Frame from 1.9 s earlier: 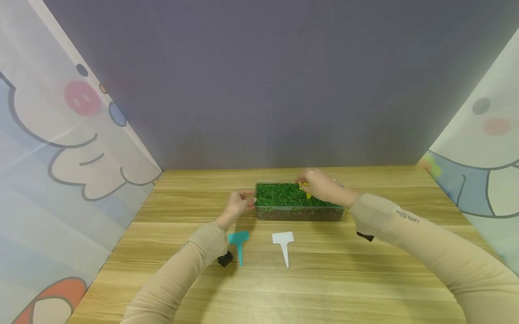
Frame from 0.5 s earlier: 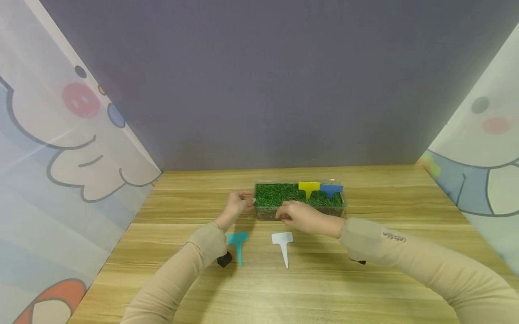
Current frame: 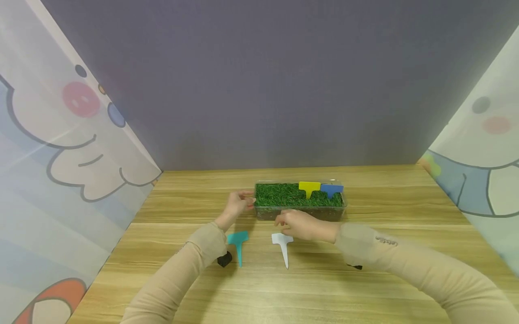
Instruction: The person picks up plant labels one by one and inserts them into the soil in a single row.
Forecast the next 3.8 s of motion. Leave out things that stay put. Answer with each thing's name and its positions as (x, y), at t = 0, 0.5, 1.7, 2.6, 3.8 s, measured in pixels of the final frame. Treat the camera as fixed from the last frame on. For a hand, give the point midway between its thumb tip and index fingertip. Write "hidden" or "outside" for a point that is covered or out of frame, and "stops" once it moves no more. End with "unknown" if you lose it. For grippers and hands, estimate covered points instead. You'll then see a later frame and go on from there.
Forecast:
right hand: (279, 234) (279, 242) (278, 250) (279, 249) unknown

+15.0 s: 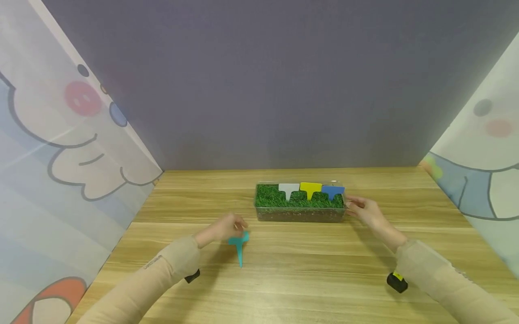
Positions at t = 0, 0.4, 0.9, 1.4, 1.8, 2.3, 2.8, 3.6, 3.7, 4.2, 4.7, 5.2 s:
teal T-shaped plant label: (239, 240) (239, 240) (239, 240) (240, 239) (241, 239) (240, 237) (239, 238) (245, 234) (246, 231) (250, 212) (254, 197) (259, 186)
left hand: (244, 236) (242, 242) (241, 246) (240, 247) (240, 247) (239, 246) (240, 243) (246, 236) (247, 233) (250, 213) (253, 197) (259, 184)

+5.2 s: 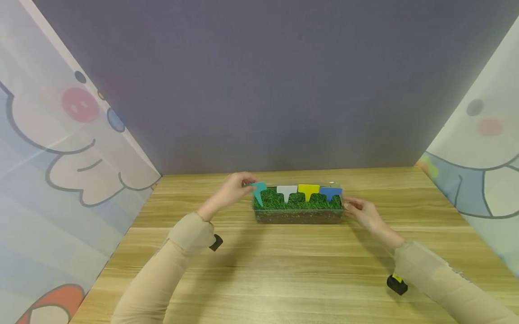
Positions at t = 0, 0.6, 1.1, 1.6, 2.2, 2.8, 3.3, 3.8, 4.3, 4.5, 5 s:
left hand: (257, 187) (265, 183) (267, 184) (268, 187) (268, 185) (268, 190) stops

